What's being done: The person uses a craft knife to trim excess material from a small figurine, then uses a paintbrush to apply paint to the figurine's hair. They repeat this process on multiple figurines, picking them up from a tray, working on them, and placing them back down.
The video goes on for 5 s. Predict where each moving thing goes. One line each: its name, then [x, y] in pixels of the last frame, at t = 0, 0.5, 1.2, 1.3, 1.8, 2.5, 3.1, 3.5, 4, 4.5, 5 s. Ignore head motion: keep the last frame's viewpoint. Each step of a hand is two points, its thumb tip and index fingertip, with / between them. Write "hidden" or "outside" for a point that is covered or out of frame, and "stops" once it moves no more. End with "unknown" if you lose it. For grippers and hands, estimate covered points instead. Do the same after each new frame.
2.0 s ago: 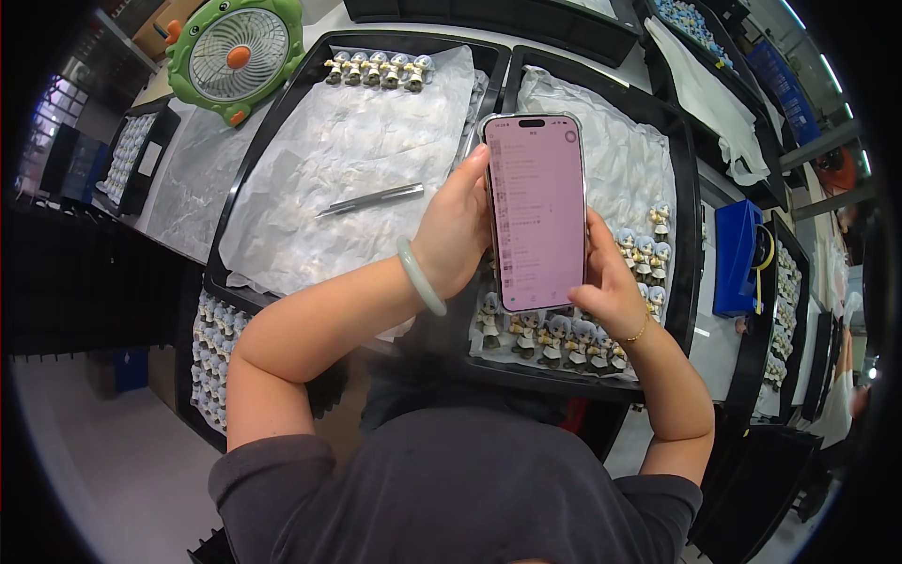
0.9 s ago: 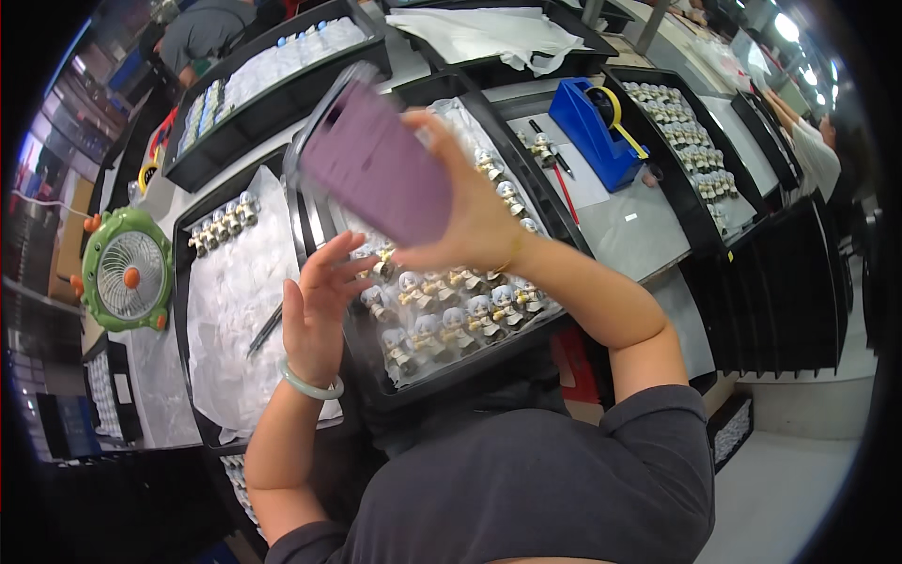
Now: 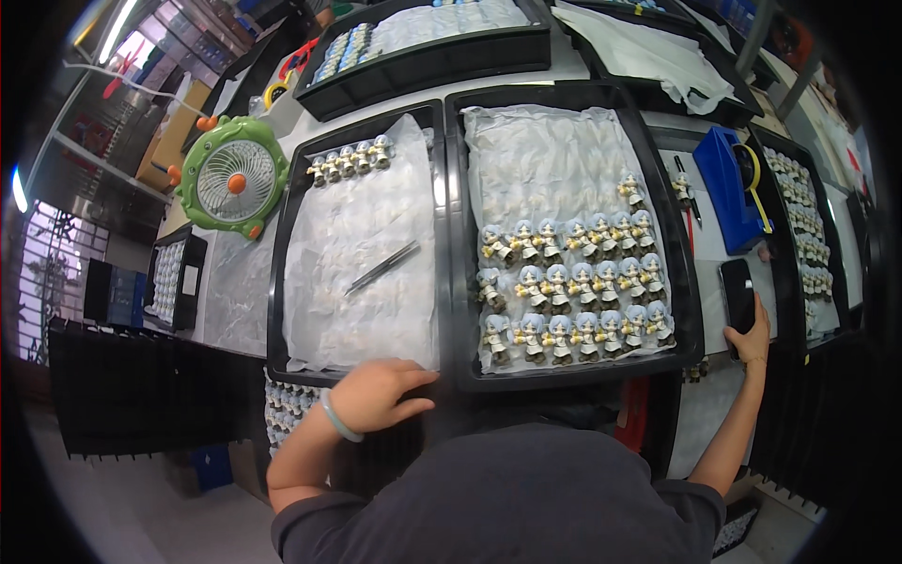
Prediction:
blue-haired figurine: [630, 189] [619, 189] [465, 235] [468, 250] [485, 288] [504, 304] [456, 239] [393, 146] [412, 144] [402, 146] [402, 146]
blue-haired figurine: [523, 240] [523, 240] [523, 240] [523, 240] [523, 240] [523, 240] [523, 240] [523, 240] [523, 240] [530, 227] [459, 269]
left hand: [430, 400]/[431, 378] [629, 182]/[618, 169] [478, 265]/[494, 176] [467, 308]/[479, 194] [480, 323]/[484, 248] [513, 351]/[499, 261] [460, 265]/[445, 202] [395, 163]/[393, 124] [420, 154]/[427, 119] [524, 222]/[523, 200] [461, 335]/[458, 213]
right hand: [730, 333]/[757, 291] [702, 464]/[697, 453] [492, 542]/[543, 527] [496, 484]/[538, 473] [512, 300]/[521, 290] [511, 312]/[494, 322] [524, 257]/[528, 292] [511, 275]/[520, 284] [496, 374]/[525, 359] [496, 374]/[530, 357] [506, 347]/[530, 342]

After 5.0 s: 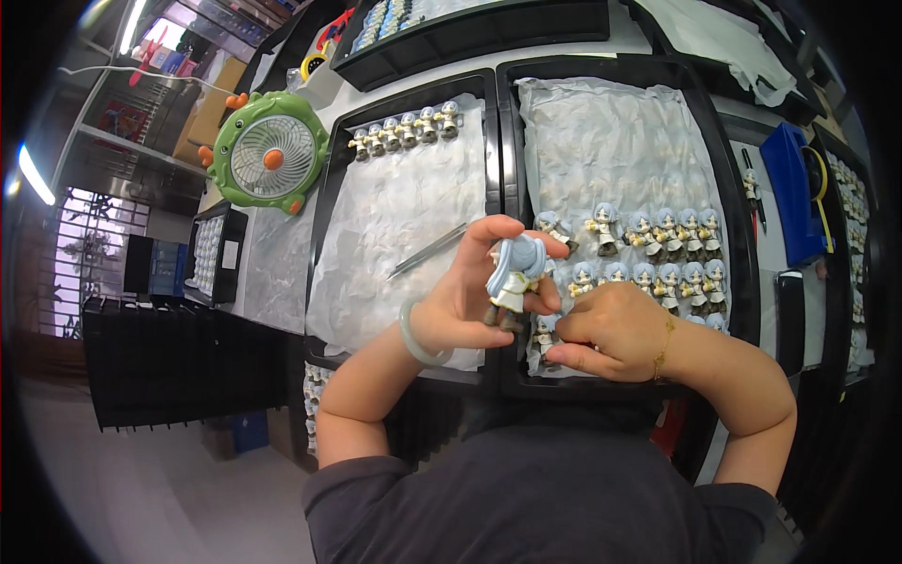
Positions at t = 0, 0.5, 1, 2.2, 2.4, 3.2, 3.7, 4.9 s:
blue-haired figurine: [513, 281] [542, 305] [550, 310] [466, 114] [471, 111] stops
blue-haired figurine: [554, 230] [554, 230] [554, 230] [554, 230] [554, 230] [504, 245] [505, 290] [576, 391]
left hand: [509, 348]/[514, 208] [538, 337]/[554, 257] [549, 350]/[554, 262] [468, 134]/[464, 93] [470, 126]/[468, 90] [493, 259]/[514, 195] [512, 345]/[506, 237] [539, 413]/[595, 376]
right hand: [556, 359]/[582, 352] [570, 316]/[565, 295] [578, 326]/[564, 323] [568, 320]/[546, 306] [559, 335]/[540, 325] [597, 269]/[581, 267] [589, 274]/[573, 275] [461, 244]/[451, 237]

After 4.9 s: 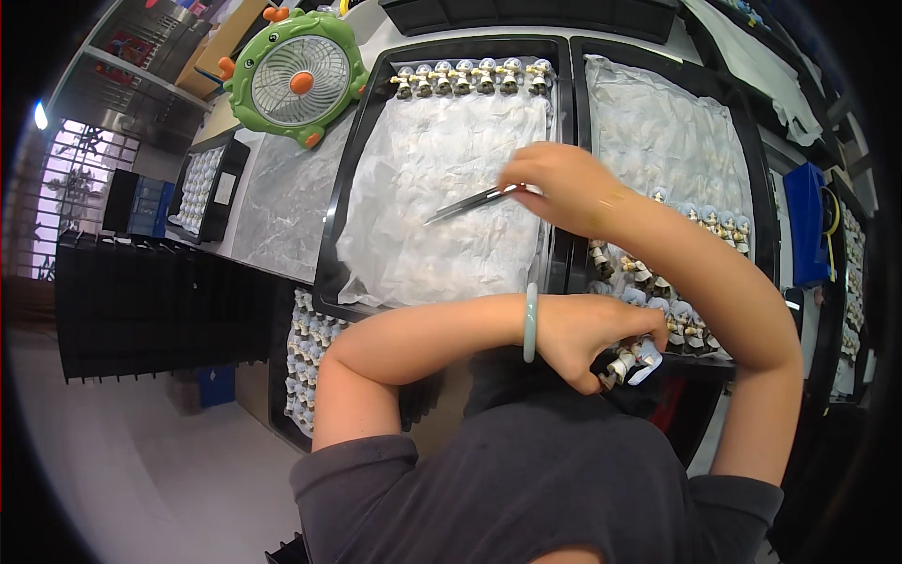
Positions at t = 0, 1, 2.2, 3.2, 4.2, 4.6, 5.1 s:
blue-haired figurine: [629, 362] [617, 255] [606, 264] [603, 238] [599, 252] [601, 247] [604, 238]
black craft knife: [475, 202] [703, 240] [663, 275] [690, 250] [661, 259] [667, 259] [670, 255]
left hand: [596, 382]/[652, 348] [579, 245]/[658, 240] [514, 276]/[646, 232] [568, 224]/[644, 215] [598, 254]/[627, 224] [592, 217]/[638, 229] [569, 191]/[641, 228]
right hand: [526, 197]/[516, 187] [706, 248]/[702, 202] [687, 279]/[674, 233] [697, 260]/[695, 215] [684, 266]/[681, 219] stops

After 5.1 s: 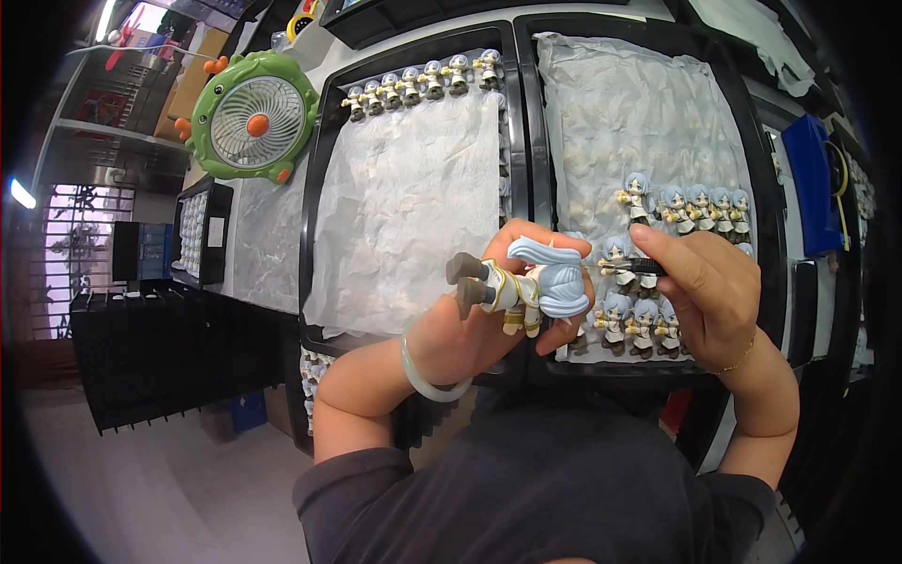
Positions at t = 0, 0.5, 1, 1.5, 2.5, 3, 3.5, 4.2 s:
left hand: [423, 277]/[585, 253] [465, 265]/[584, 254] [447, 288]/[582, 266] [442, 306]/[572, 245] [447, 336]/[568, 248] [447, 277]/[574, 250] [456, 275]/[576, 257] [448, 272]/[584, 260]
right hand: [654, 279]/[640, 228] [653, 279]/[636, 233] [650, 289]/[629, 243] [661, 282]/[638, 241] [659, 282]/[635, 240] [661, 282]/[646, 235] [655, 283]/[635, 236] [655, 280]/[636, 234]

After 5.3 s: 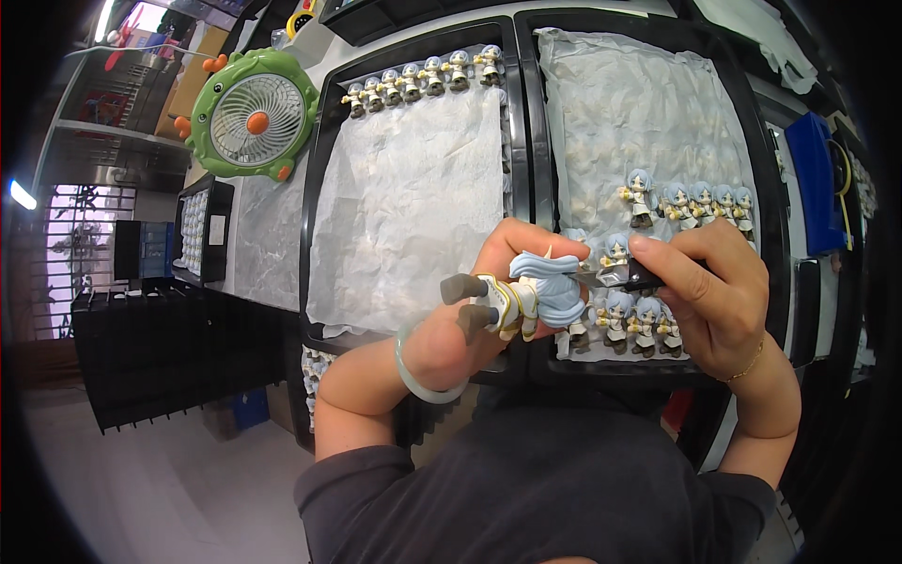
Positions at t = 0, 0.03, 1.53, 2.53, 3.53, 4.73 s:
left hand: [436, 339]/[572, 246] [435, 340]/[571, 248] [431, 323]/[567, 250] [404, 292]/[571, 260] [417, 295]/[573, 258] [423, 314]/[564, 245]

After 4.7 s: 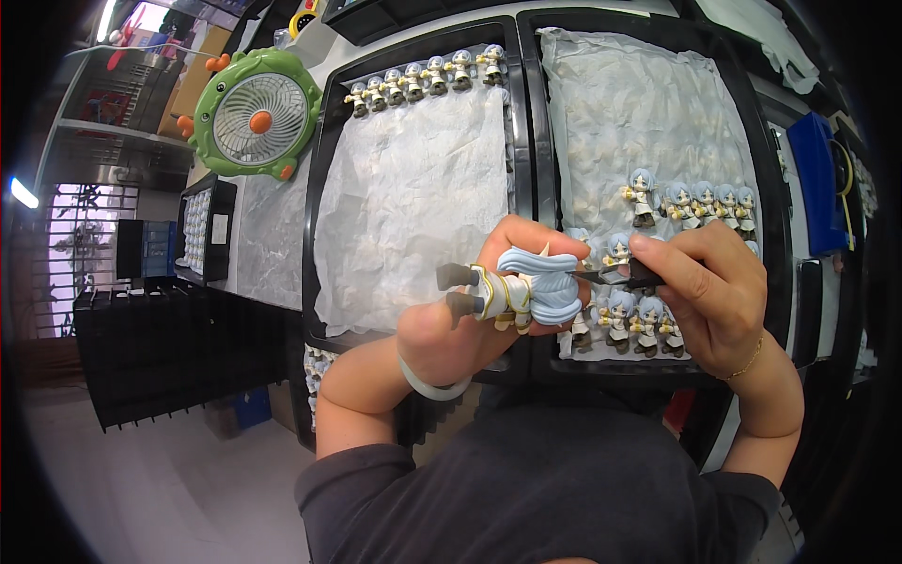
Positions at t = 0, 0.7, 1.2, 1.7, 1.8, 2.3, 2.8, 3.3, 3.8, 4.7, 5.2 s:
blue-haired figurine: [514, 290] [514, 290] [517, 291] [521, 289] [524, 283] [529, 280] [522, 276] [525, 283] [550, 288] [583, 315] [583, 314]
black craft knife: [638, 275] [639, 274] [639, 275] [641, 271] [641, 268] [629, 271] [644, 263] [596, 265] [789, 197] [761, 223] [776, 208]
red paintbrush: hidden hidden hidden hidden hidden hidden hidden hidden [778, 245] [788, 220] [778, 210]
left hand: [425, 312]/[567, 244] [392, 308]/[565, 253] [460, 326]/[571, 240] [468, 324]/[573, 245] [476, 311]/[574, 240] [477, 274]/[585, 254] [493, 252]/[579, 245] [428, 273]/[562, 243] [509, 353]/[566, 220] [536, 387]/[600, 258] [569, 396]/[605, 255]
right hand: [666, 284]/[642, 243] [661, 276]/[639, 240] [660, 289]/[643, 243] [662, 283]/[645, 239] [657, 279]/[640, 235] [653, 281]/[632, 254] [657, 277]/[644, 235] [639, 277]/[622, 250] [780, 227]/[793, 228] [730, 227]/[705, 223] [719, 209]/[700, 204]

